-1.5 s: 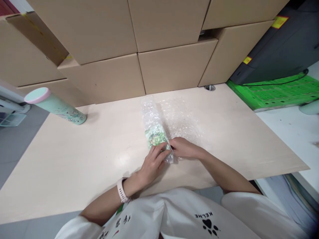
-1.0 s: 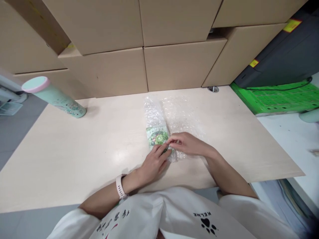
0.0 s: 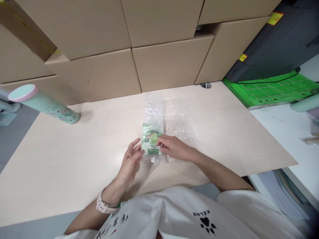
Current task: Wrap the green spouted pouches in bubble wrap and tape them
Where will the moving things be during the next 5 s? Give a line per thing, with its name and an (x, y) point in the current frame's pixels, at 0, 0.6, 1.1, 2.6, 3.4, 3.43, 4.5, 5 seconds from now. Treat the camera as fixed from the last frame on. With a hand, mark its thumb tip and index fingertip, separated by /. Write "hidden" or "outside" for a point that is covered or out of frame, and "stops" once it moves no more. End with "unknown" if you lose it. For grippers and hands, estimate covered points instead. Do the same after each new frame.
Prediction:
green spouted pouch: (152, 140) (172, 133) (173, 133) (162, 136) (160, 131) (161, 132) (162, 133) (162, 131)
clear bubble wrap sheet: (164, 128) (170, 125) (173, 126) (163, 137) (161, 134) (161, 134) (162, 135) (162, 131)
left hand: (145, 149)/(141, 139) (174, 157)/(183, 145) (181, 157)/(183, 148) (149, 121)/(157, 113) (160, 127)/(152, 114) (160, 128)/(152, 113) (160, 130)/(155, 116) (154, 126)/(152, 124)
right hand: (161, 148)/(160, 149) (183, 140)/(182, 143) (186, 131)/(194, 131) (172, 139)/(167, 127) (162, 133)/(163, 117) (160, 135)/(161, 117) (163, 132)/(166, 115) (169, 123)/(172, 114)

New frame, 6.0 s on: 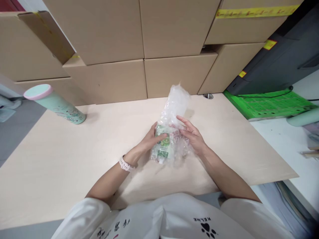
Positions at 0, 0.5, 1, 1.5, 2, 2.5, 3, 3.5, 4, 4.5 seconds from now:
green spouted pouch: (162, 141) (170, 143) (155, 139) (155, 140) (152, 140) (131, 149) (128, 150) (124, 150) (127, 146) (142, 140)
clear bubble wrap sheet: (173, 125) (174, 125) (174, 127) (174, 129) (165, 132) (162, 130) (160, 130) (159, 130) (161, 131) (167, 128)
left hand: (166, 134)/(159, 121) (158, 135)/(160, 130) (137, 115)/(133, 109) (155, 139)/(147, 144) (123, 146)/(125, 138) (117, 145)/(118, 135) (119, 146)/(118, 135) (117, 146)/(111, 133) (118, 146)/(115, 134) (150, 165)/(150, 143)
right hand: (181, 128)/(178, 117) (188, 124)/(188, 124) (169, 146)/(162, 141) (165, 142)/(161, 136) (157, 139)/(154, 129) (133, 146)/(135, 141) (133, 148)/(131, 146) (127, 154)/(127, 152) (125, 165)/(127, 152) (148, 149)/(149, 153)

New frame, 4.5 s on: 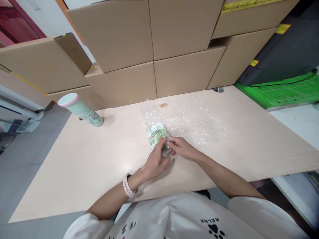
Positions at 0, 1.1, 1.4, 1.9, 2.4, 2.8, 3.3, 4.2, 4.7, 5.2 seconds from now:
green spouted pouch: (158, 136) (166, 134) (167, 135) (167, 133) (168, 134) (179, 133) (183, 131) (180, 129) (178, 127) (181, 131)
left hand: (168, 159)/(167, 138) (165, 154)/(168, 143) (168, 154)/(174, 144) (174, 153)/(174, 142) unknown
right hand: (165, 143)/(166, 148) (165, 148)/(162, 149) (172, 149)/(171, 151) (178, 140)/(177, 141) (177, 143)/(175, 141) (182, 146)/(179, 147) (196, 137)/(194, 140) (200, 131)/(206, 134) (189, 133)/(186, 136) (183, 132)/(187, 130)

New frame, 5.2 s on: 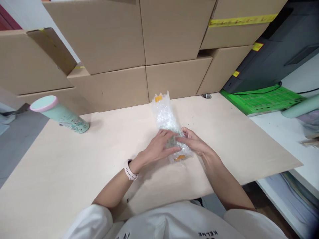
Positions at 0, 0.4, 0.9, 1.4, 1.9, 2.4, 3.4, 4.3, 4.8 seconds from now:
green spouted pouch: (173, 138) (166, 146) (170, 134) (167, 134) (166, 136) (166, 134) (171, 149) (154, 137) (154, 137)
clear bubble wrap sheet: (169, 127) (167, 147) (170, 136) (167, 138) (166, 138) (167, 135) (175, 131) (183, 135) (188, 136)
left hand: (181, 151)/(180, 136) (156, 124)/(165, 120) (167, 129)/(168, 127) (166, 135)/(163, 120) (165, 136)/(164, 124) (161, 130)/(156, 124) (153, 128)/(149, 117) (139, 119)/(138, 115) (157, 139)/(153, 143)
right hand: (175, 138)/(179, 136) (176, 150)/(175, 143) (176, 132)/(179, 130) (169, 138)/(167, 124) (167, 137)/(163, 127) (172, 133)/(177, 121) (192, 126)/(192, 118) (169, 146)/(163, 142) (182, 144)/(192, 151)

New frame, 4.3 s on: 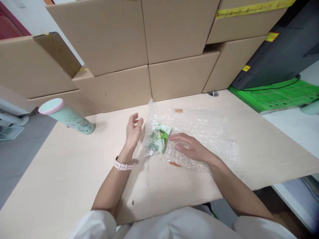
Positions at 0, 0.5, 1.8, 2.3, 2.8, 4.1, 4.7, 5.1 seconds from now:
green spouted pouch: (159, 138) (159, 138) (155, 153) (156, 153) (157, 152) (178, 150) (182, 151) (182, 148)
clear bubble wrap sheet: (189, 135) (195, 137) (191, 135) (191, 135) (195, 134) (200, 132) (191, 134) (187, 133)
left hand: (143, 119)/(142, 116) (162, 140)/(157, 144) (144, 148)/(139, 141) (146, 150)/(140, 140) (151, 150)/(142, 135) (178, 164)/(177, 151) (185, 167)/(179, 146) (189, 171)/(188, 151)
right hand: (175, 147)/(168, 143) (188, 145)/(199, 153) (160, 153)/(163, 146) (164, 153)/(163, 147) (165, 153)/(163, 149) (183, 142)/(179, 141) (176, 147)/(176, 151) (178, 150)/(182, 152)

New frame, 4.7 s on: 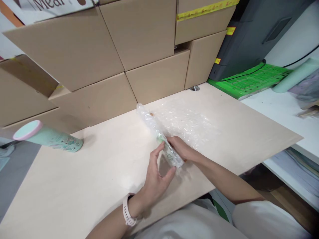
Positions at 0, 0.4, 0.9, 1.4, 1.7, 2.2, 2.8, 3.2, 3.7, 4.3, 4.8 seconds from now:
green spouted pouch: (168, 150) (170, 147) (169, 145) (169, 148) (170, 148) (170, 139) (169, 137) (169, 140) (166, 139) (163, 143) (155, 152)
clear bubble wrap sheet: (176, 131) (174, 132) (172, 131) (173, 134) (163, 134) (164, 133) (164, 131) (167, 133) (163, 130) (157, 131) (156, 154)
left hand: (174, 165)/(165, 146) (181, 169)/(176, 148) (182, 164)/(181, 149) (164, 155)/(154, 144) (171, 156)/(161, 143) (179, 155)/(180, 141) (183, 155)/(180, 144) (180, 159)/(179, 148) (180, 159)/(177, 148) (178, 159)/(175, 149) (133, 132)/(153, 126)
right hand: (166, 147)/(166, 151) (169, 149)/(173, 150) (177, 138)/(176, 141) (173, 141)/(175, 142) (167, 144)/(166, 147) (177, 141)/(177, 141) (184, 137)/(182, 137) (183, 136)/(190, 138) (173, 140)/(171, 143) (165, 142)/(168, 137) (164, 154)/(161, 143)

